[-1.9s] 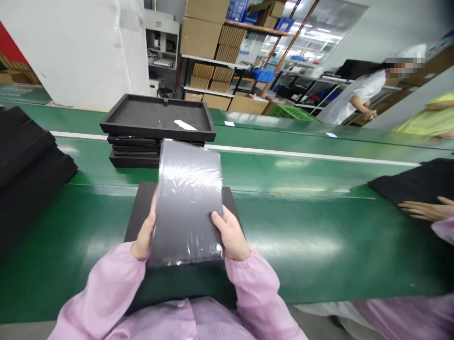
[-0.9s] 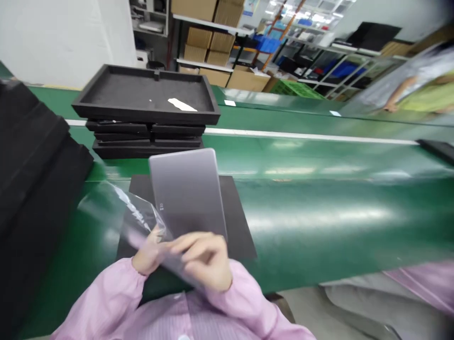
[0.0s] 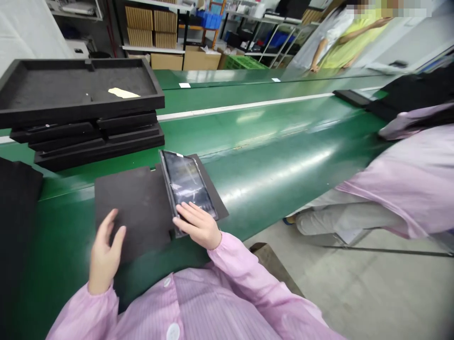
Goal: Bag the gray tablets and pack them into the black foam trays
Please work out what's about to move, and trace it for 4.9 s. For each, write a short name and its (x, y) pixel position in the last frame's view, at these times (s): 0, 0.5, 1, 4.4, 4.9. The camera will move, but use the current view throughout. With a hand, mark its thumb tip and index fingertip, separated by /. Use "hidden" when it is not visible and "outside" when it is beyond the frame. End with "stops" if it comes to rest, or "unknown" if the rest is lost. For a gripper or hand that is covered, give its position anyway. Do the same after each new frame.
gray tablet in clear plastic: (188, 189) (185, 195) (218, 195) hidden hidden
black foam sheet: (152, 208) (158, 202) (195, 195) hidden hidden
left hand: (124, 226)/(114, 210) (117, 233)/(101, 228) (149, 206)/(141, 196) unknown
right hand: (187, 224)/(171, 223) (204, 202)/(203, 193) (240, 191)/(243, 192) unknown

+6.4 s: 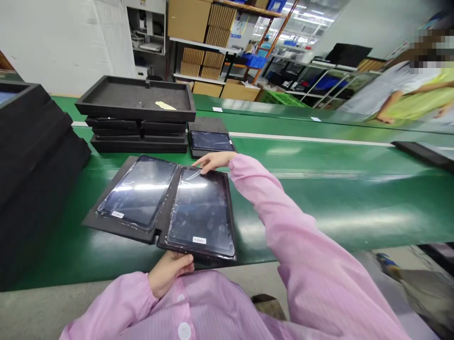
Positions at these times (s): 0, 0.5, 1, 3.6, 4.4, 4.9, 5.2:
stacked black foam sheets: (169, 206) (181, 197) (187, 188) stops
gray tablet in clear plastic: (138, 192) (158, 189) (152, 194) (154, 188) stops
gray tablet in clear plastic: (201, 212) (212, 202) (212, 202) (212, 202) (208, 196) stops
left hand: (192, 255)/(189, 260) (166, 226)/(170, 217) (136, 227)/(131, 209) (138, 225)/(142, 215) (204, 237)/(204, 206) (192, 225)/(195, 218) (194, 221)/(185, 214)
right hand: (201, 174)/(192, 167) (181, 176)/(184, 167) (174, 179)/(175, 163) (160, 217)/(144, 204) (220, 169)/(219, 164) unknown

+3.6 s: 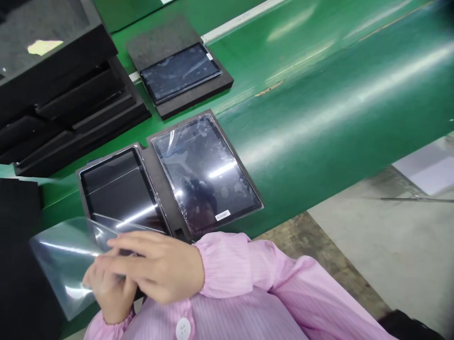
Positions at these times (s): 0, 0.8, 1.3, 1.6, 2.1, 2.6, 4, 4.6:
gray tablet in clear plastic: (122, 198) (122, 198) (122, 198) (122, 198) (122, 198) (122, 198) (125, 223) (67, 209)
gray tablet in clear plastic: (204, 173) (200, 174) (197, 171) (197, 171) (195, 172) (200, 174) (130, 209) (106, 205)
left hand: (131, 255)/(129, 241) (211, 238)/(195, 201) (191, 226)/(193, 213) (192, 220)/(178, 216) (199, 215)/(171, 191) (182, 215)/(164, 187) (89, 215)/(93, 207) (5, 254)/(45, 225)
right hand: (134, 266)/(100, 267) (201, 126)/(198, 116) unknown

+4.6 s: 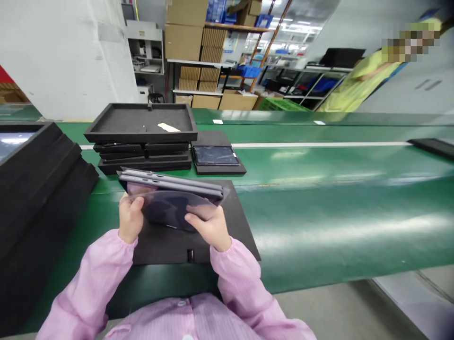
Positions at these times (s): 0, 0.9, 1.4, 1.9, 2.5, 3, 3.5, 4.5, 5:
gray tablet in clear plastic: (172, 189) (176, 209) (175, 215) (183, 217) (193, 217) (198, 222) (186, 196) (179, 186) (181, 198)
gray tablet in clear plastic: (171, 199) (172, 209) (167, 216) (174, 223) (185, 220) (189, 225) (179, 199) (171, 188) (173, 201)
left hand: (144, 194)/(145, 193) (153, 163)/(172, 161) (148, 172)/(163, 164) (147, 173)/(161, 169) (170, 172)/(187, 166) (175, 175)/(186, 160) unknown
right hand: (182, 212)/(186, 210) (167, 253)/(175, 193) (173, 237)/(173, 195) (182, 235)/(172, 188) (187, 231)/(185, 184) (183, 239)/(185, 181) (186, 248)/(182, 187) (186, 210)/(172, 186) (169, 229)/(167, 189)

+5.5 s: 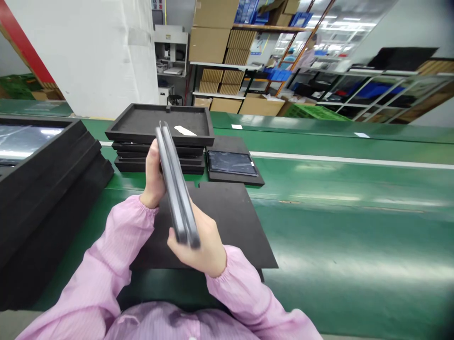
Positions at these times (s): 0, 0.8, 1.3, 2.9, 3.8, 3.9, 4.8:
gray tablet in clear plastic: (181, 185) (190, 202) (195, 199) (184, 202) (181, 193) (182, 194) (193, 203)
gray tablet in clear plastic: (172, 186) (183, 202) (187, 199) (175, 202) (174, 194) (174, 194) (185, 203)
left hand: (150, 142)/(171, 156) (169, 142)/(185, 158) (176, 139)/(189, 155) (163, 138)/(179, 143) (159, 129)/(178, 143) (162, 129)/(178, 144) (177, 140)/(191, 140)

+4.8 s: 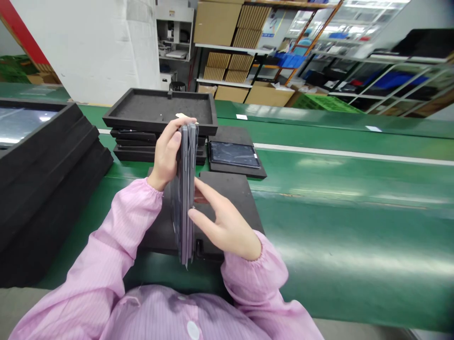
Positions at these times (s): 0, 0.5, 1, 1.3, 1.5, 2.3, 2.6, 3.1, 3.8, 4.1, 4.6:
gray tablet in clear plastic: (192, 192) (198, 202) (197, 198) (201, 193) (209, 191) (199, 207) (161, 216) (179, 184) (178, 186) (174, 186) (175, 192)
gray tablet in clear plastic: (183, 192) (188, 201) (187, 197) (189, 191) (194, 189) (188, 204) (154, 209) (176, 180) (175, 181) (171, 182) (170, 190)
left hand: (176, 122)/(192, 124) (202, 186)/(199, 133) (202, 174)/(199, 134) (205, 160)/(202, 129) (213, 160)/(213, 128) (205, 164)/(207, 146) (162, 183)/(172, 164) (162, 219)/(168, 199) (163, 214)/(167, 201) (164, 214)/(165, 206) (159, 205)/(160, 198)
right hand: (190, 212)/(185, 174) (198, 168)/(189, 146) (199, 159)/(190, 145) (204, 161)/(196, 141) (214, 160)/(202, 141) (205, 169)/(207, 168) (178, 181)/(175, 175) (194, 177)/(195, 179) (131, 243)/(126, 251) (179, 212)/(180, 217) (189, 204)/(192, 203)

